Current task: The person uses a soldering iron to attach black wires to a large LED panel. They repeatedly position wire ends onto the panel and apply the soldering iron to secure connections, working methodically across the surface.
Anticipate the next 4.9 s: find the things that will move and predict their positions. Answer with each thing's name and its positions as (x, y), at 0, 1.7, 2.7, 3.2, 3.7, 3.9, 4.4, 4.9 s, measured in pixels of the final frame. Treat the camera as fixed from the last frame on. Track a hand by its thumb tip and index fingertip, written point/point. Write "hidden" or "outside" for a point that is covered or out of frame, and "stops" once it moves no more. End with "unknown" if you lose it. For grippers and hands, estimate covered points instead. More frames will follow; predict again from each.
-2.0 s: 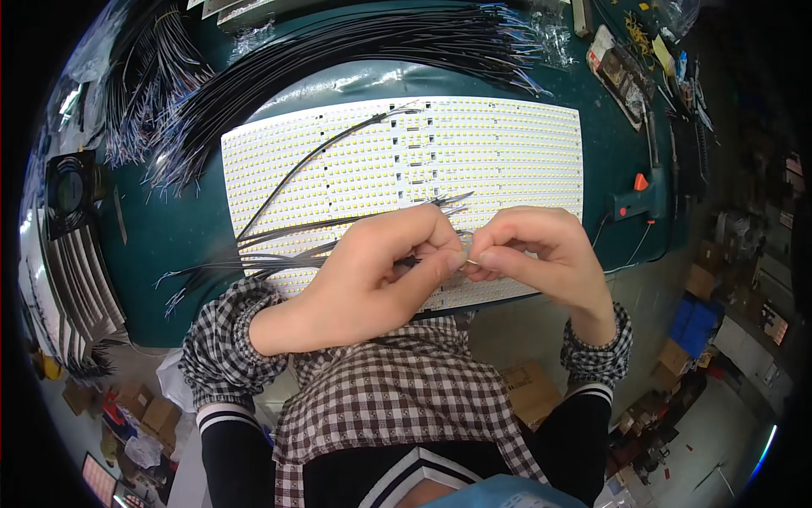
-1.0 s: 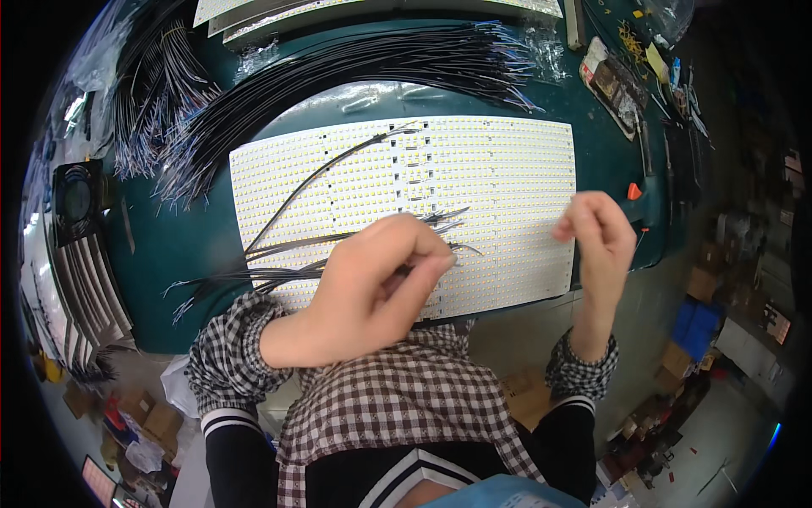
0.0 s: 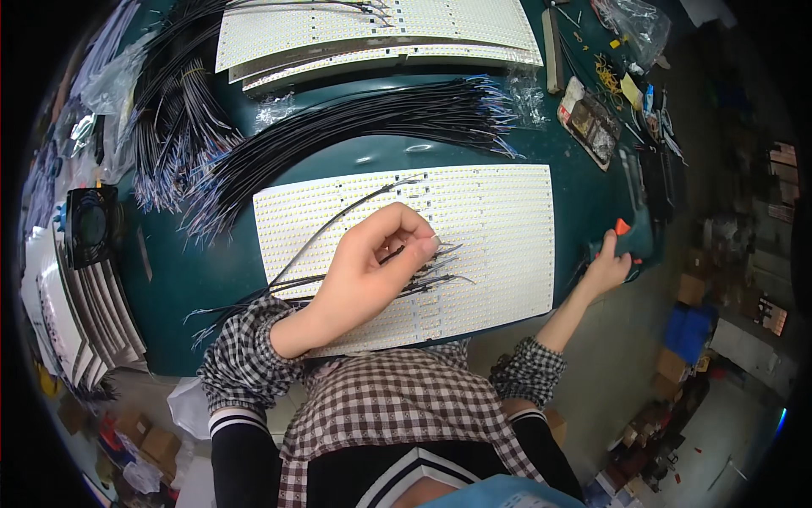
green soldering gun: (638, 229) (538, 291) (535, 288) (533, 287) (534, 287) (534, 288) (619, 261) (621, 204)
black two-core wire: (391, 254) hidden hidden hidden hidden hidden (419, 247) (417, 281)
left hand: (434, 248)/(430, 245) (449, 211)/(453, 222) (448, 213)/(453, 222) (445, 212)/(447, 227) (443, 209)/(442, 228) (444, 209)/(443, 228) (461, 240)/(455, 236) (448, 259)/(451, 258)
right hand: (613, 231)/(617, 240) (512, 319)/(517, 285) (512, 317)/(513, 286) (513, 318)/(513, 285) (512, 319)/(513, 285) (512, 319)/(513, 285) (618, 270)/(603, 251) (630, 205)/(607, 194)

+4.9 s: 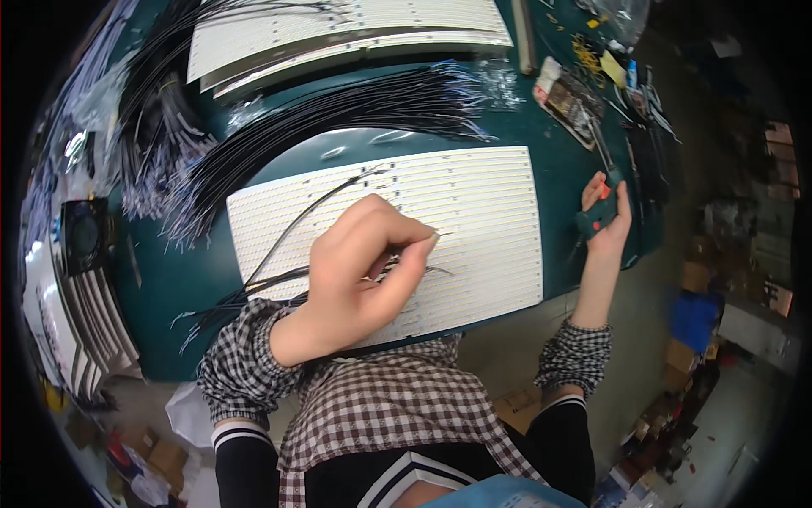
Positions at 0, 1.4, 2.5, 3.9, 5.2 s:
green soldering gun: (613, 182) hidden hidden (683, 258) (540, 238)
black two-core wire: (384, 269) (357, 277) (361, 281) (311, 235) hidden
left hand: (418, 244)/(419, 241) (394, 280)/(390, 281) (389, 271)/(392, 265) (357, 220)/(352, 223) (376, 197)/(369, 197)
right hand: (623, 183)/(598, 174) (503, 171)/(501, 169) (553, 178)/(549, 177) (662, 256)/(661, 245) (536, 277)/(524, 248)

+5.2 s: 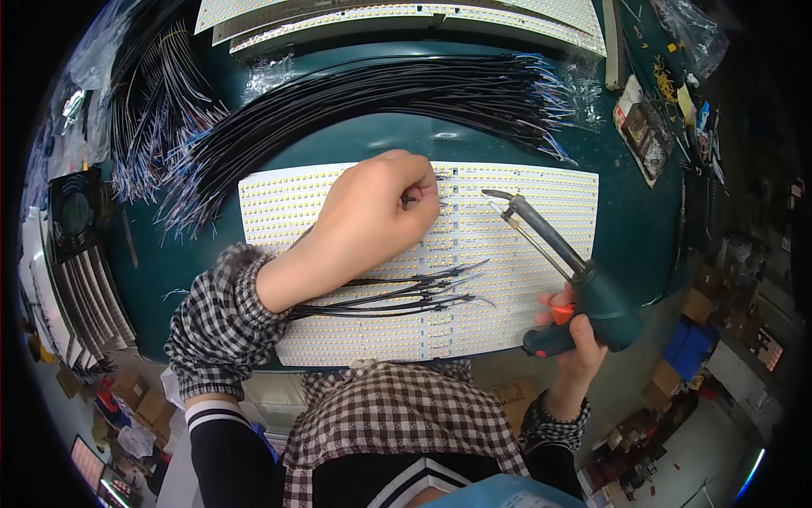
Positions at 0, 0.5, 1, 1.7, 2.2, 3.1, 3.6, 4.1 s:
green soldering gun: (589, 277) (563, 280) (552, 287) (546, 288) (553, 289) (570, 281) (563, 284) (550, 286)
right hand: (577, 319)/(568, 279) (542, 321)/(542, 299) (520, 328)/(532, 300) (512, 328)/(532, 297) (532, 326)/(530, 315) (544, 322)/(551, 289) (533, 324)/(540, 303) (530, 322)/(529, 315)

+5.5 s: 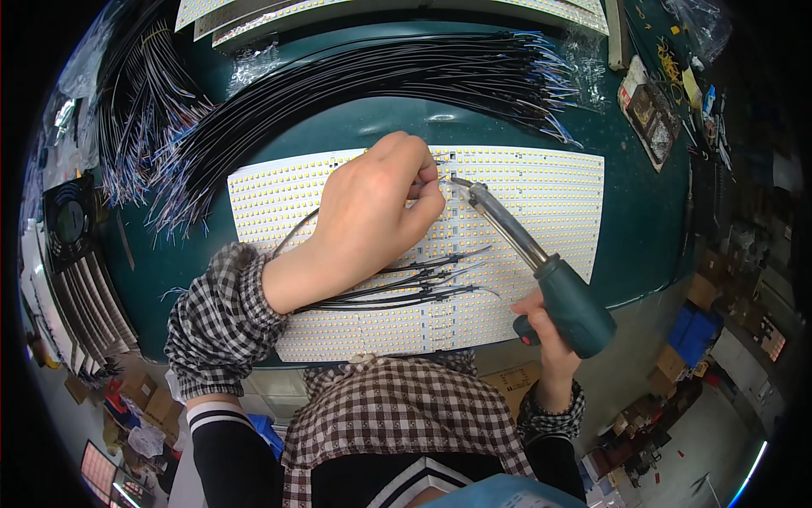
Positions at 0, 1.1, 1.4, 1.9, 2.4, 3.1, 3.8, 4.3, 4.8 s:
green soldering gun: (552, 271) (578, 273) (581, 284) (579, 282) (578, 283) (560, 283) (548, 279) (543, 278) (556, 281)
black two-core wire: (416, 185) (289, 215) stops
black two-core wire: (387, 268) (387, 268) (294, 272) (287, 272) (278, 271) (404, 204) stops
left hand: (428, 187)/(420, 181) (312, 204)/(322, 176) (425, 256)/(425, 244) (407, 225)/(409, 213) (414, 205)/(409, 196) (422, 202)/(418, 193) stops
right hand: (531, 308)/(530, 300) (550, 311)/(550, 298) (553, 321)/(553, 305) (552, 320)/(550, 303) (550, 321)/(554, 296) (531, 318)/(536, 310) (513, 321)/(529, 296) (522, 316)/(526, 301) (533, 318)/(531, 304)

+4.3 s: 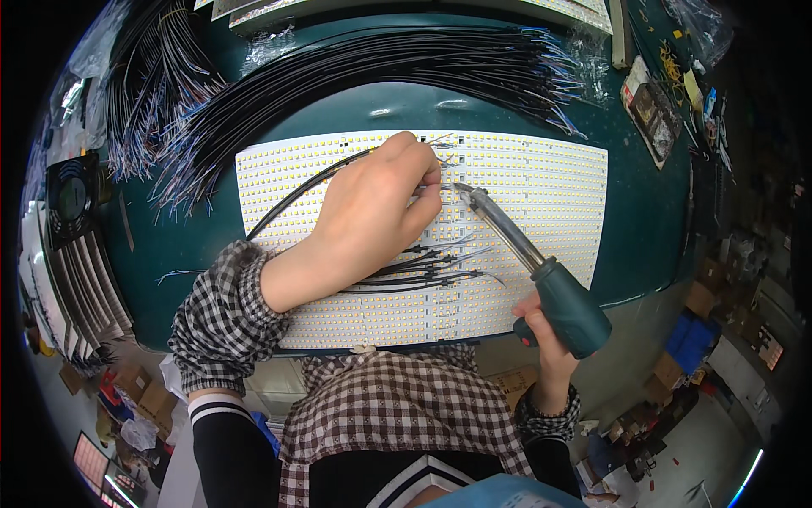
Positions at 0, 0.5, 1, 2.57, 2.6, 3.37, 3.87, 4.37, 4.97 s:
green soldering gun: (548, 273) (562, 275) (571, 273) (566, 274) (564, 274) (552, 271) (550, 270) (558, 272) (573, 272)
black two-core wire: (417, 192) (417, 190) (303, 191) (307, 189) (306, 189) (306, 189) (306, 188) (306, 187) (267, 217)
right hand: (527, 311)/(531, 296) (539, 311)/(536, 298) (540, 313)/(549, 285) (535, 311)/(539, 299) (532, 311)/(537, 301) (518, 312)/(529, 299) (518, 312)/(528, 299) (535, 310)/(529, 304) (542, 311)/(550, 288)

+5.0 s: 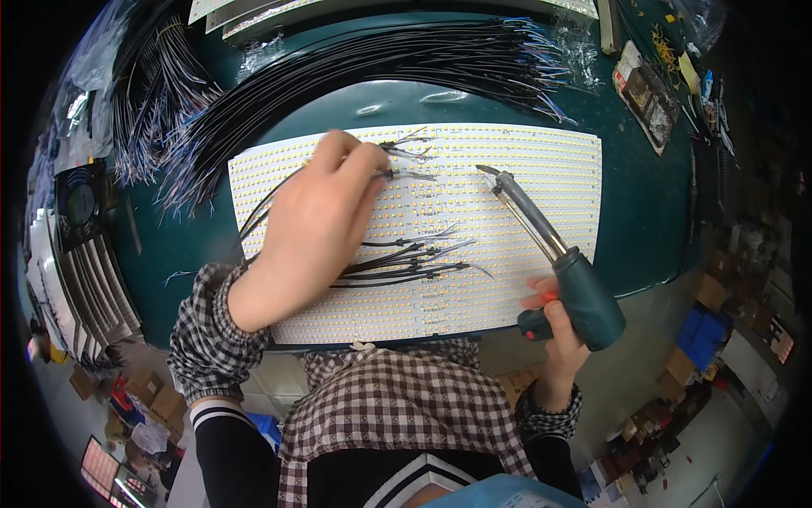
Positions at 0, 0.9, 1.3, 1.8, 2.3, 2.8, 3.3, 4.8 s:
green soldering gun: (571, 263) (568, 272) (558, 277) (546, 280) stops
black two-core wire: (263, 217) (291, 189) stops
black two-core wire: (374, 244) (285, 229) (291, 224) stops
left hand: (379, 192)/(381, 174) (408, 197)/(402, 190) (415, 196)/(410, 188) (415, 197)/(410, 191) (414, 197)/(410, 190) (415, 197)/(409, 192) (415, 197)/(410, 191) (418, 195)/(413, 187)
right hand: (540, 304)/(548, 280) (539, 312)/(549, 283) (525, 318)/(536, 293) (511, 321)/(528, 294) (508, 318)/(525, 291) (512, 317)/(524, 296) (514, 315)/(531, 287) (515, 316)/(525, 295)

